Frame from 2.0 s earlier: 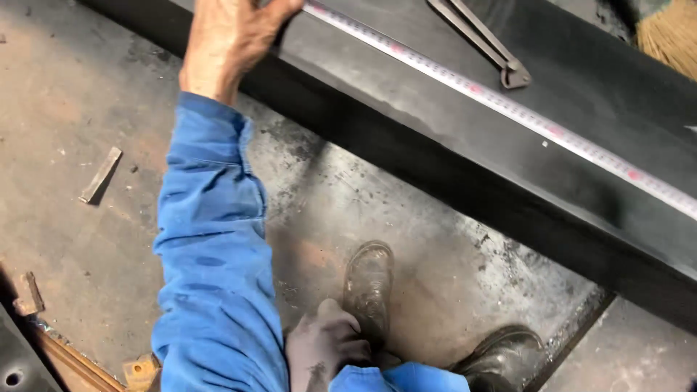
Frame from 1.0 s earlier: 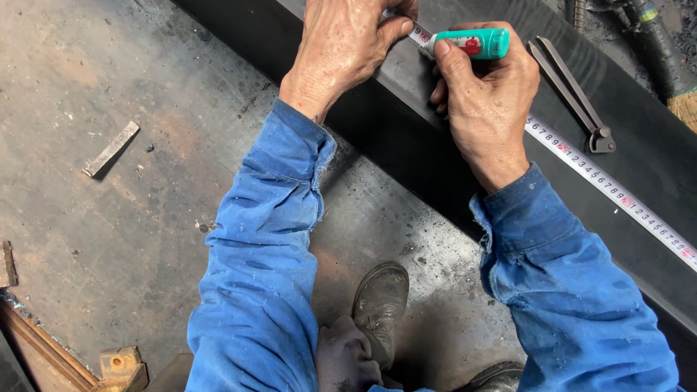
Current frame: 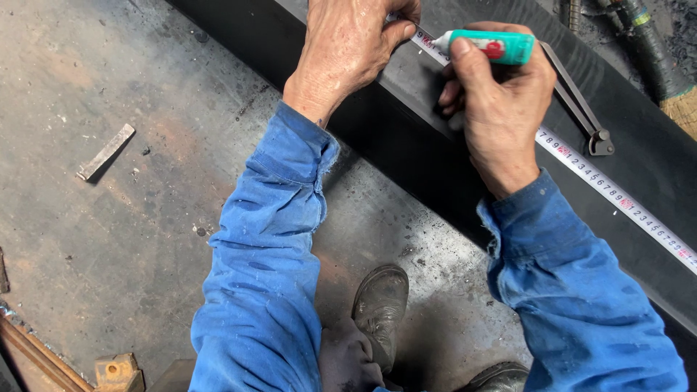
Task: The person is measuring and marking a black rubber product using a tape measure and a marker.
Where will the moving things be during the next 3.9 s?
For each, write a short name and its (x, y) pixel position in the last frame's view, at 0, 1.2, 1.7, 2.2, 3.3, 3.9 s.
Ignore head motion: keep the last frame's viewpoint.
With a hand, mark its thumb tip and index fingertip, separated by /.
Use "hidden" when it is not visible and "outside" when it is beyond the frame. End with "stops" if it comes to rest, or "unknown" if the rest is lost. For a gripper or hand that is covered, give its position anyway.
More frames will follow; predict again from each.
white tape measure: (553, 144) (421, 20) outside outside outside outside
green marker with white tip: (485, 47) (501, 58) (500, 58) (504, 74) outside outside
left hand: (420, 29)/(406, 19) (418, 35)/outside (408, 20)/outside (353, 32)/outside (320, 30)/(312, 3) (321, 35)/(316, 22)
right hand: (462, 42)/(468, 37) (501, 71)/(486, 39) (498, 62)/(480, 37) (494, 97)/(484, 63) outside outside

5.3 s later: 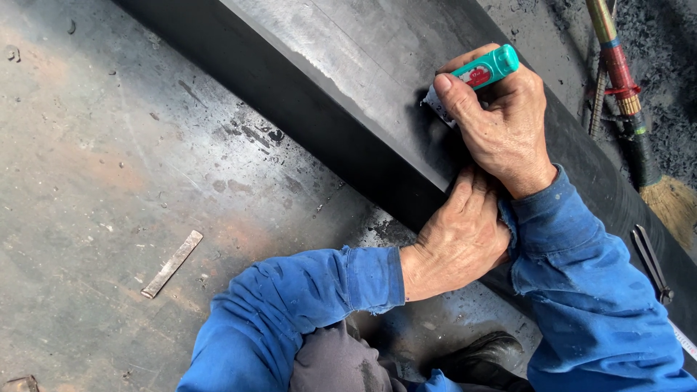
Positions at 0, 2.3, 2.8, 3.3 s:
white tape measure: (440, 109) (476, 229) outside (678, 320)
green marker with white tip: (476, 75) (582, 278) (654, 292) (668, 289)
left hand: (495, 238)/(480, 221) outside unknown
right hand: (438, 82)/(446, 79) (561, 275)/(571, 261) (644, 307)/(661, 287) (652, 313)/(668, 300)

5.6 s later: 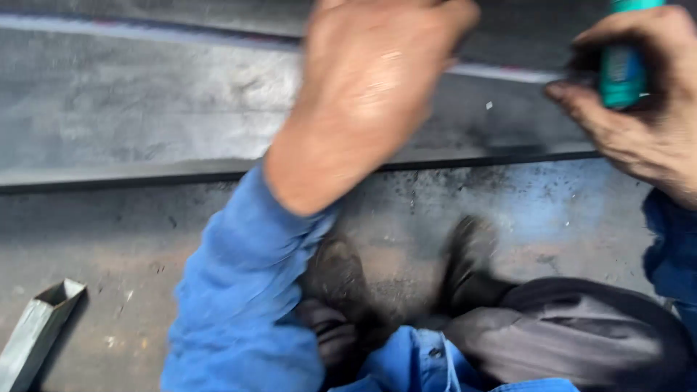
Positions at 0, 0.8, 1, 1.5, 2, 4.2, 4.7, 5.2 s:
white tape measure: (468, 70) (403, 107) (395, 108) (345, 105) (334, 107) (313, 104) (331, 105) (319, 101)
green marker with white tip: (625, 54) (591, 88) (590, 93) (559, 88) (548, 88) hidden (519, 96) (527, 93)
left hand: (435, 55)/(448, 35) (170, 113)/(150, 104) (138, 117)/(122, 102) (58, 102)/(43, 93) (45, 97)/(33, 82) (73, 115)/(51, 99) (158, 110)/(138, 94) (144, 112)/(126, 101)
right hand: (569, 83)/(605, 30) (560, 103)/(575, 82) (557, 107)/(571, 83) (528, 107)/(541, 85) (517, 109)/(532, 88) unknown

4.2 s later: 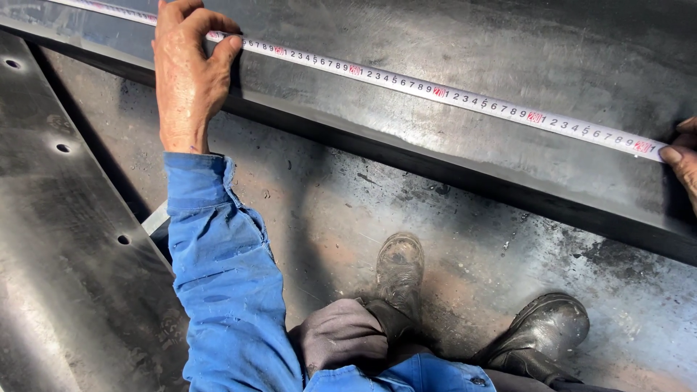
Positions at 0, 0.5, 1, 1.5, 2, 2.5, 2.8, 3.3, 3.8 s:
white tape measure: (419, 87) (440, 95) (431, 89) (439, 100) (439, 105) (418, 94) (487, 126) (459, 122) (463, 121)
green marker with white tip: hidden outside outside outside outside (579, 111) (379, 73) stops
left hand: (240, 45)/(231, 30) (289, 54)/(280, 38) (279, 53)/(271, 41) (265, 58)/(252, 54) (270, 67)/(262, 55) (281, 61)/(272, 51) stops

